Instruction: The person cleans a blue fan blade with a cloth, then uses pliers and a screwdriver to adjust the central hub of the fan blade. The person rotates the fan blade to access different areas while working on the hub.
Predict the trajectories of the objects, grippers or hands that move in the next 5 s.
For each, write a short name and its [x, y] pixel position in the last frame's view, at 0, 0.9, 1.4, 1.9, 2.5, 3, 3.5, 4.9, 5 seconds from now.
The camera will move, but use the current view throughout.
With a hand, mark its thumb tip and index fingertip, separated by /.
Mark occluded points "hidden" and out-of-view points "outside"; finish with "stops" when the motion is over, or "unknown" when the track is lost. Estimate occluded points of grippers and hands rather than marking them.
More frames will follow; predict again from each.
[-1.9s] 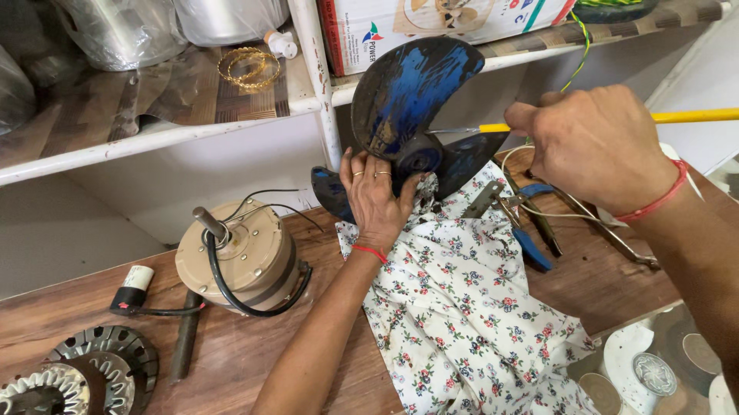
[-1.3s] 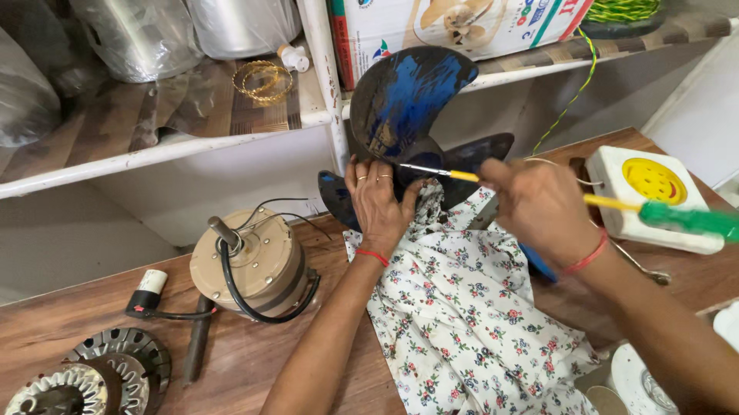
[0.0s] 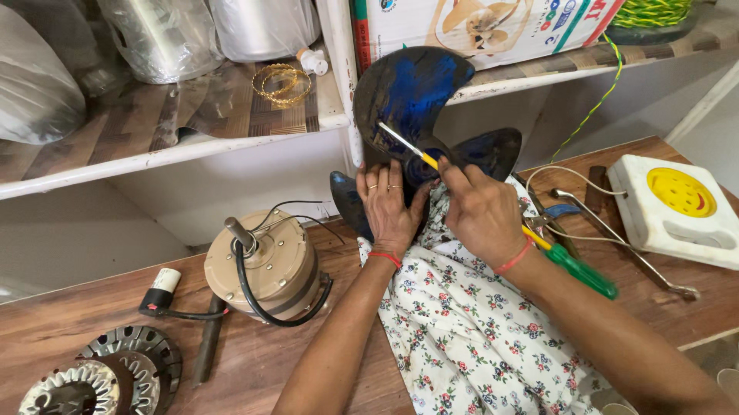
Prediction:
yellow screwdriver with green handle: [497, 209] [517, 227] [507, 209] [514, 230] [502, 202] [514, 221] [518, 241] [590, 192] [597, 192]
right hand: [461, 202]/[443, 171] [472, 203]/[456, 176] [465, 195]/[450, 165] [470, 205]/[454, 172] [463, 192]/[451, 158] [471, 202]/[457, 166] [475, 212]/[460, 180] [505, 165]/[490, 151] [513, 170]/[497, 155]

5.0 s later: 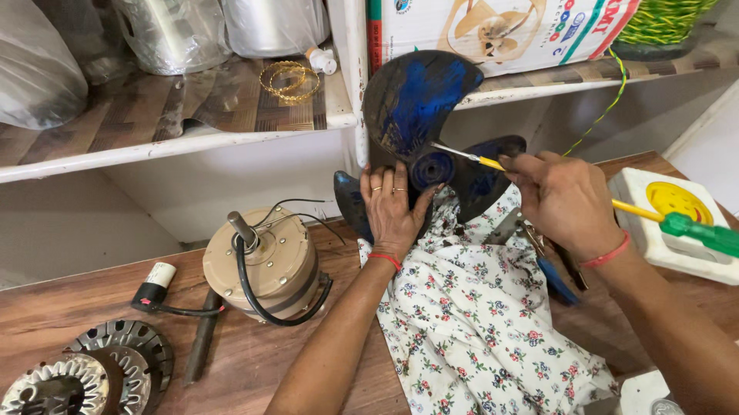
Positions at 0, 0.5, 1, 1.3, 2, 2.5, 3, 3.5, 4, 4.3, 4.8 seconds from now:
yellow screwdriver with green handle: [600, 199] [560, 238] [566, 238] [570, 236] [566, 236] [551, 222] [572, 227] [600, 276] [643, 225] [620, 207] [606, 237]
right hand: [518, 176]/[503, 160] [495, 201]/[485, 165] [507, 191]/[497, 169] [505, 195]/[494, 177] [508, 192]/[496, 172] [506, 189]/[495, 171] [525, 191]/[517, 175] [522, 278]/[521, 275] [557, 199]/[545, 179] [539, 201]/[516, 175] [502, 221]/[489, 191]

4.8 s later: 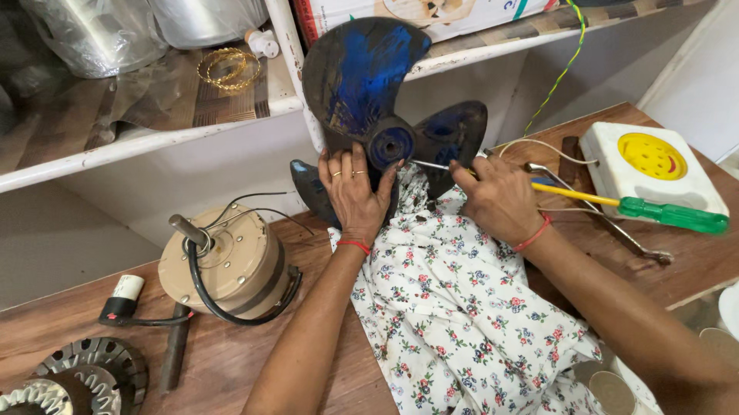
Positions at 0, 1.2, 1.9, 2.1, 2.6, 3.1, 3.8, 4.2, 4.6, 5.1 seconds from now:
yellow screwdriver with green handle: [569, 194] [563, 201] [551, 203] [536, 217] [566, 191] [569, 166] [546, 206] [560, 215] [529, 202] [554, 207]
left hand: [395, 161]/[355, 142] [396, 162]/[356, 143] [392, 161]/[358, 137] [404, 161]/[368, 131] [388, 167]/[350, 145] [389, 159]/[350, 139] stops
right hand: [467, 190]/[450, 160] [477, 177]/[464, 162] [479, 173]/[469, 163] [458, 186]/[450, 178] [480, 161]/[479, 158] [484, 163]/[472, 156] [465, 175]/[460, 172] [460, 180]/[450, 172] [454, 175]/[447, 168] [452, 175]/[447, 171]

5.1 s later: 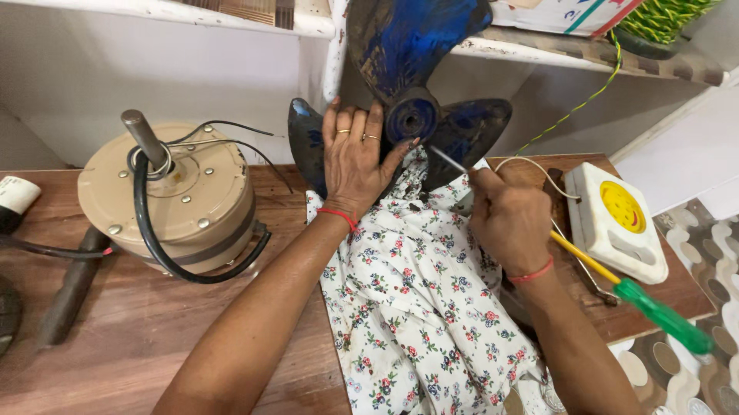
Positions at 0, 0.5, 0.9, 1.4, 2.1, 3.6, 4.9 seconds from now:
yellow screwdriver with green handle: [569, 247] [561, 233] [572, 252] [587, 259] [580, 237] [571, 274] [563, 262]
right hand: [474, 181]/[470, 175] [478, 186]/[474, 175] [468, 198]/[462, 185] [482, 221]/[477, 202] [464, 193]/[460, 171] [468, 215]/[468, 201] [471, 225]/[469, 213]

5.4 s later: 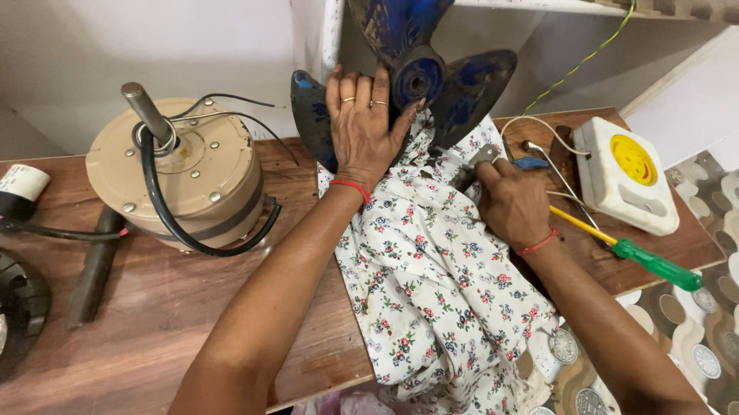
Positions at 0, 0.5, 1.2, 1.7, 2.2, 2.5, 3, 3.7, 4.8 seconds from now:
yellow screwdriver with green handle: [570, 219] [566, 219] [553, 224] [549, 247] [557, 250] [598, 233] [592, 241] [588, 231] [580, 240]
right hand: [483, 187]/[481, 175] [480, 187]/[473, 177] [479, 190]/[473, 179] [459, 192]/[459, 183] [467, 194]/[464, 183] [521, 167]/[520, 158] [502, 180]/[501, 172] [500, 179]/[500, 169] [491, 186]/[491, 176]

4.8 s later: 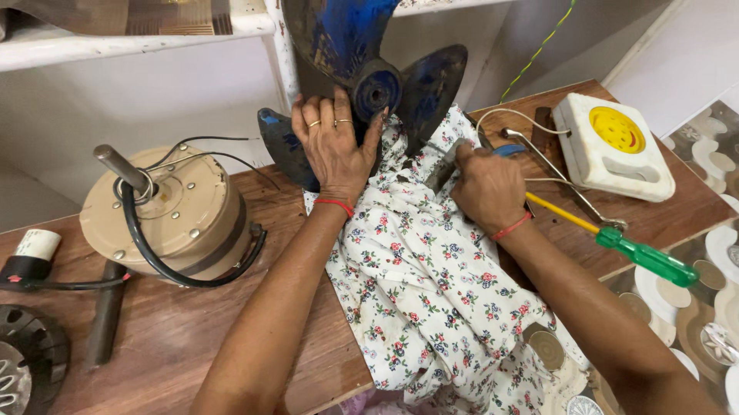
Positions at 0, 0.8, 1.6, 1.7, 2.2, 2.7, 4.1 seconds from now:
blue fan blade: [375, 89] [375, 86] [375, 83] [375, 87] [375, 86] [375, 84] [358, 66]
yellow screwdriver with green handle: [561, 213] [561, 199] [555, 204] [550, 202] [554, 204] [561, 206] [563, 204]
left hand: [382, 111]/[338, 86] [380, 111]/[337, 87] [380, 110]/[336, 84] [380, 109]/[336, 83] [381, 111]/[338, 85] [381, 111]/[337, 85] [374, 86]/[325, 83]
right hand: [467, 174]/[465, 163] [470, 161]/[469, 155] [466, 160]/[465, 153] [467, 160]/[465, 151] [473, 158]/[471, 148] [471, 166]/[468, 151] [482, 156]/[482, 150]

